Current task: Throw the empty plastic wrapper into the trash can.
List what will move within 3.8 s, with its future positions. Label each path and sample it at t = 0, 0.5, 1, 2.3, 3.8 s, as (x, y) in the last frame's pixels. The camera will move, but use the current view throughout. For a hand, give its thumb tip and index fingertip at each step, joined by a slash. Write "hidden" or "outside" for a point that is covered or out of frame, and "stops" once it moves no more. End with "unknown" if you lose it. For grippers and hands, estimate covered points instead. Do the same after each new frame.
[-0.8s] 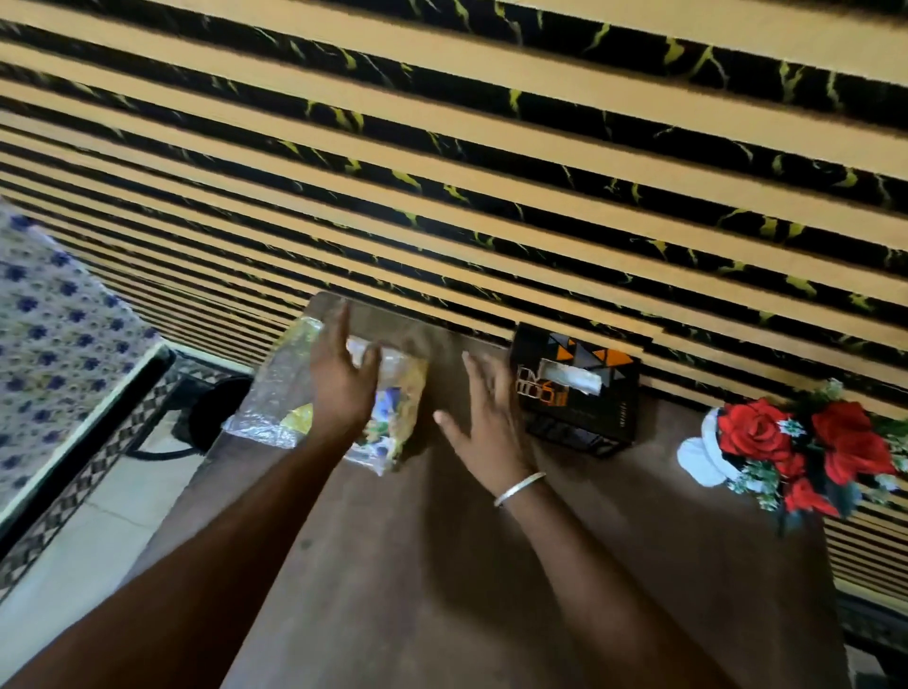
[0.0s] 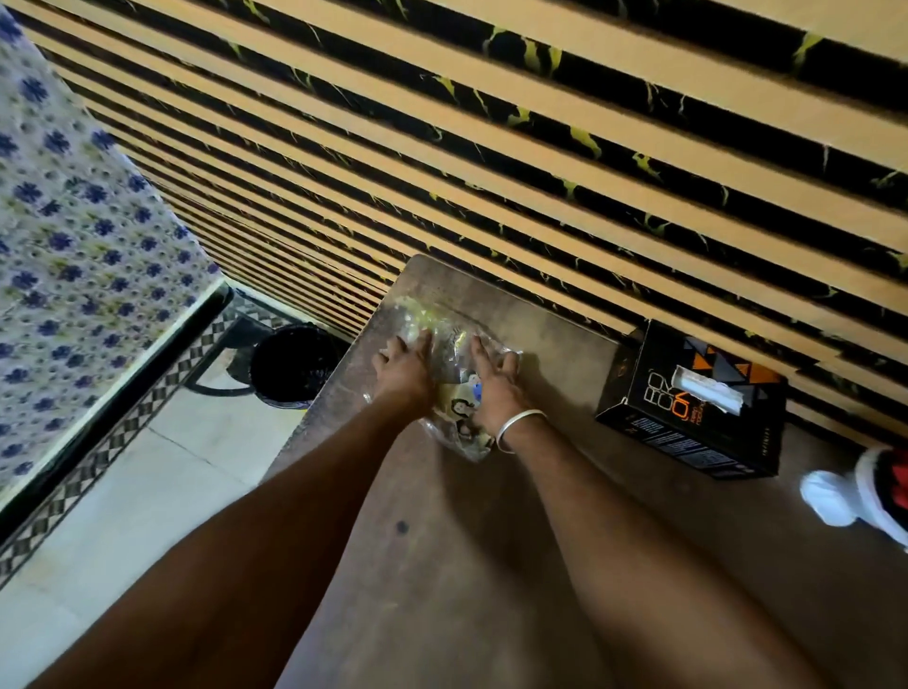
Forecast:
clear and yellow plastic wrapper: (447, 374) (417, 401) (190, 438) (41, 305) (293, 362)
left hand: (431, 394)/(425, 329) (409, 389)/(418, 397) (211, 419)/(218, 431) (76, 328)/(89, 311) (296, 380)/(299, 375)
right hand: (486, 414)/(475, 334) (437, 415)/(420, 386) (271, 441)/(234, 386) (116, 328)/(109, 320) (304, 374)/(308, 376)

